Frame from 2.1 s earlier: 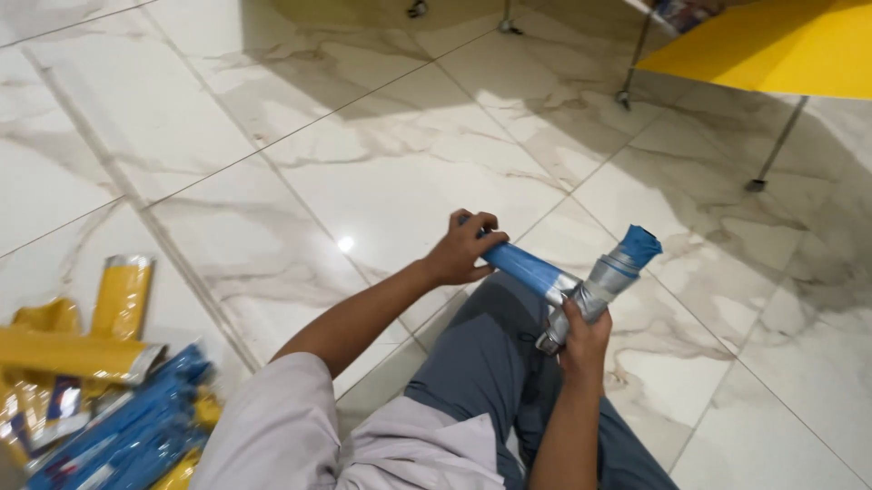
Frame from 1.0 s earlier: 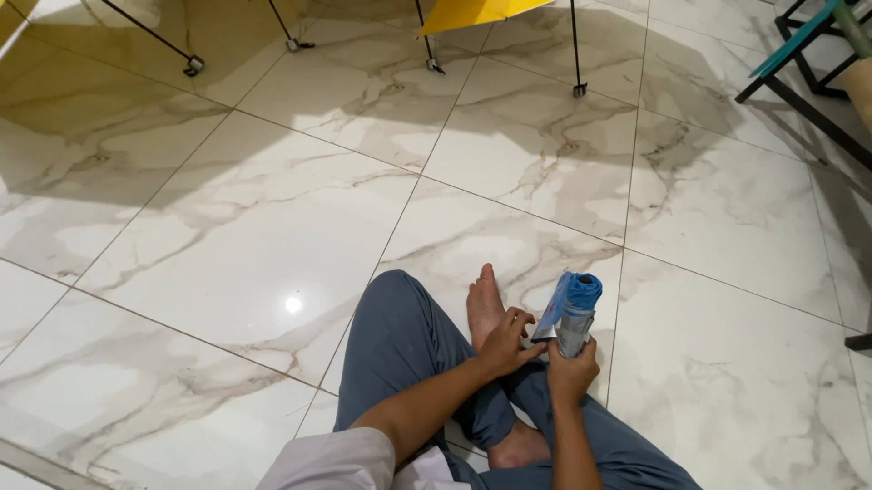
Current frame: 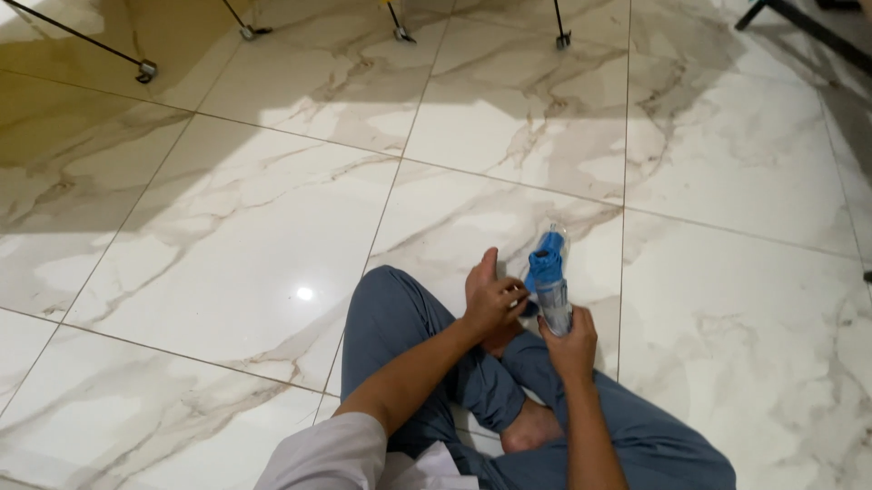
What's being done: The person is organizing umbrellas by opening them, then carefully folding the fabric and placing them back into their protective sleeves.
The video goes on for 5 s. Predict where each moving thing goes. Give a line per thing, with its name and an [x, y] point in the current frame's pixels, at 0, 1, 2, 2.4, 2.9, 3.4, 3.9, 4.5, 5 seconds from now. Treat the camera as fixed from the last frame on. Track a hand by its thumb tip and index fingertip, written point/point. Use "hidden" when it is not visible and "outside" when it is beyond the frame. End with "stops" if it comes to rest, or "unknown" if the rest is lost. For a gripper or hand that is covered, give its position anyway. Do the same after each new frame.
blue plastic umbrella sleeve: [549, 248] [565, 257] [536, 243] [527, 231] [537, 229] [539, 224] [513, 222] [471, 201] [464, 184]
folded blue and silver umbrella: [552, 293] [582, 344] [573, 340] [571, 337] [563, 346] [558, 336] [542, 331] [538, 303] [532, 293]
left hand: [532, 301]/[520, 300] [555, 280]/[552, 277] [546, 287]/[544, 286] [550, 287]/[548, 288] [543, 303]/[545, 304] [547, 303]/[528, 305] [559, 285]/[538, 258] [535, 255]/[515, 242] [526, 235]/[508, 229]
right hand: [541, 318]/[563, 308] [584, 360]/[584, 321] [576, 359]/[579, 326] [571, 347]/[579, 302] [549, 370]/[584, 301] [543, 355]/[567, 297] [534, 353]/[551, 302] [539, 340]/[555, 310] [544, 336]/[564, 313]

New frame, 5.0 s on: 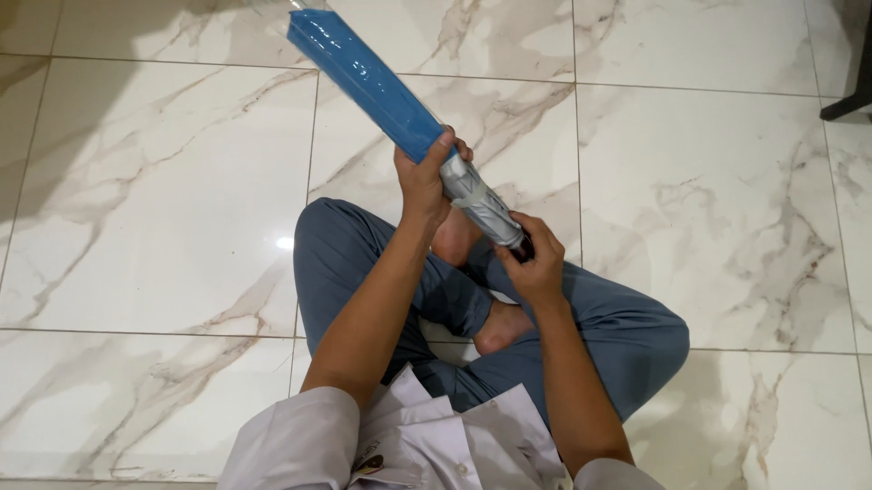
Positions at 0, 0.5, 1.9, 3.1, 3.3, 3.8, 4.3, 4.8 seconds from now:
blue plastic umbrella sleeve: [369, 84] [385, 87] [452, 151] [469, 153] [464, 149] [483, 156] [481, 134] [488, 123]
folded blue and silver umbrella: [477, 199] [484, 202] [495, 258] hidden hidden hidden hidden hidden
left hand: [454, 134]/[435, 131] [471, 142]/[450, 136] [515, 225]/[503, 211] [504, 226]/[495, 208] [505, 215]/[488, 189] [472, 118]/[469, 141] [468, 97]/[472, 114] [467, 97]/[493, 111]
right hand: [496, 241]/[513, 214] [498, 240]/[518, 222] [518, 252]/[478, 268] [490, 234]/[502, 226] [500, 226]/[500, 227] [532, 217]/[527, 225] [527, 199]/[535, 196] [541, 192]/[507, 206]

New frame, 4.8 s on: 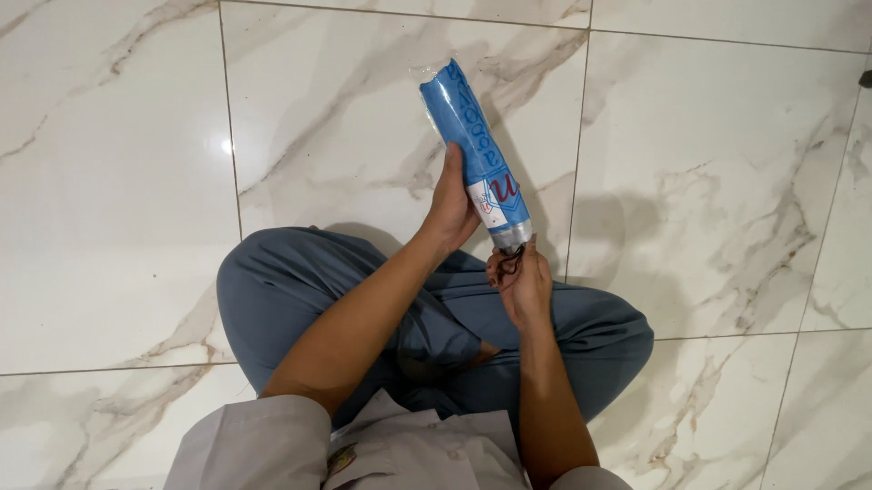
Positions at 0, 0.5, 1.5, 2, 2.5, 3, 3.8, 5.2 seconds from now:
blue plastic umbrella sleeve: [477, 152] [473, 148] [470, 150] [480, 150] [389, 251] [226, 411] outside outside
left hand: [451, 136]/[484, 144] [469, 146]/[467, 134] [484, 166]/[476, 144] [495, 191]/[477, 158] [376, 325]/[381, 299] outside outside outside
right hand: [537, 239]/[495, 252] [523, 242]/[514, 234] [506, 253]/[511, 241] [495, 255]/[475, 243] [483, 283]/[463, 241] [213, 389]/[198, 346] outside outside

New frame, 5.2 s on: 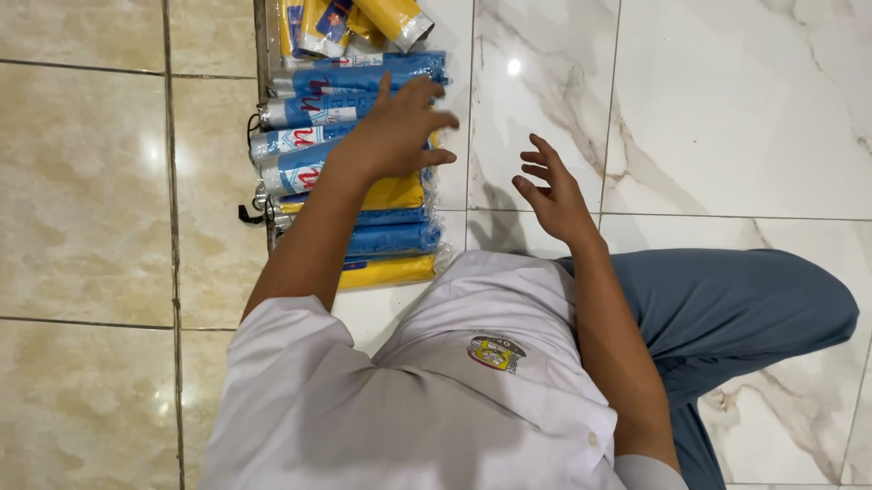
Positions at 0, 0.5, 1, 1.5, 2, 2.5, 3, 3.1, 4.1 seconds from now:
left hand: [451, 159]/[454, 128] [454, 161]/[455, 137] [429, 151]/[427, 156] [475, 162]/[476, 144] [643, 236]/[650, 225] [776, 332]/[760, 329] [810, 419]/[788, 411] [777, 417]/[760, 403] outside
right hand: [518, 182]/[534, 139] [512, 186]/[512, 161] [528, 191]/[527, 171] [536, 194]/[537, 170] [618, 215]/[626, 184] [751, 301]/[787, 268] [791, 376]/[822, 375] [759, 382]/[792, 384] [796, 353]/[812, 366]

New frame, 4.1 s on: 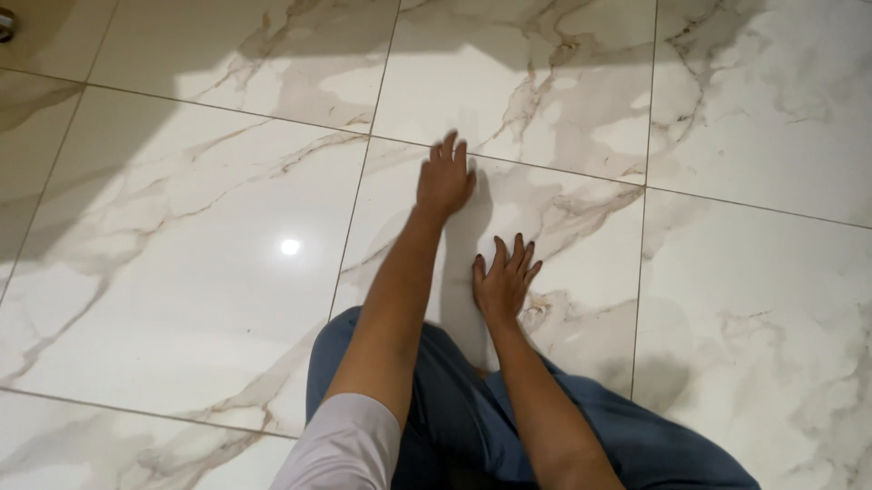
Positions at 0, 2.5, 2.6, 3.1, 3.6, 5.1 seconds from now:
yellow umbrella with silver lining: hidden hidden hidden outside [871, 128] [799, 252]
right hand: [481, 258]/[499, 240] [491, 284]/[540, 247] [482, 286]/[531, 246] [486, 282]/[509, 250] [565, 322]/[607, 264] [739, 212]/[763, 216]

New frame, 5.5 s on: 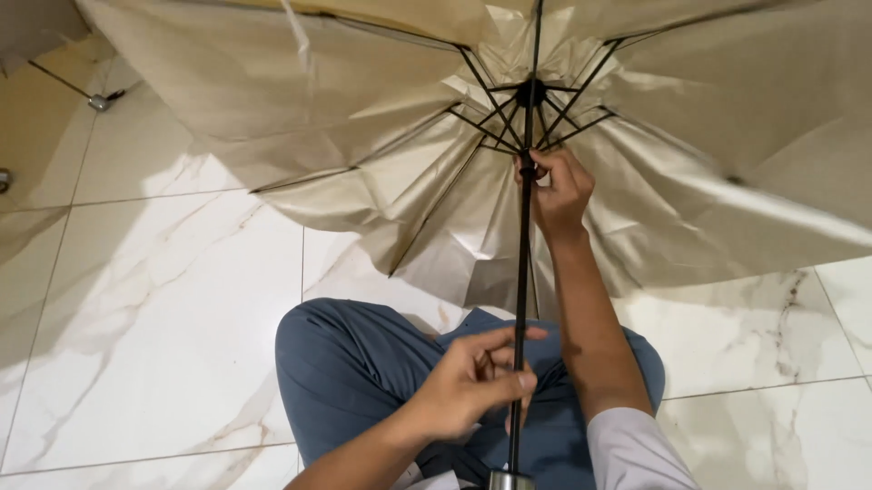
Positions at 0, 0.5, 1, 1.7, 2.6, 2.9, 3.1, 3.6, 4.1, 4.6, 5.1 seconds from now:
yellow umbrella with silver lining: [529, 136] [494, 160] [434, 206] [425, 199] [432, 206] [436, 209] [452, 219] [456, 230] [453, 219] [479, 192] [490, 196]
left hand: [533, 376]/[548, 336] [504, 334]/[513, 307] [515, 267]/[492, 270] [471, 206]/[444, 233] [464, 193]/[457, 219] [477, 198]/[484, 215] [475, 191]/[479, 210] [473, 192]/[486, 197] [469, 193]/[479, 190] [476, 218]/[476, 201] [458, 248]/[466, 227]
right hand: [519, 157]/[532, 159] [485, 180]/[493, 183] [444, 216]/[443, 217] [419, 222]/[430, 233] [407, 217]/[413, 208] [426, 204]/[429, 194] [461, 208]/[461, 200] [495, 235]/[492, 228] [471, 203]/[463, 194] [482, 178]/[483, 178] [496, 179]/[499, 183]

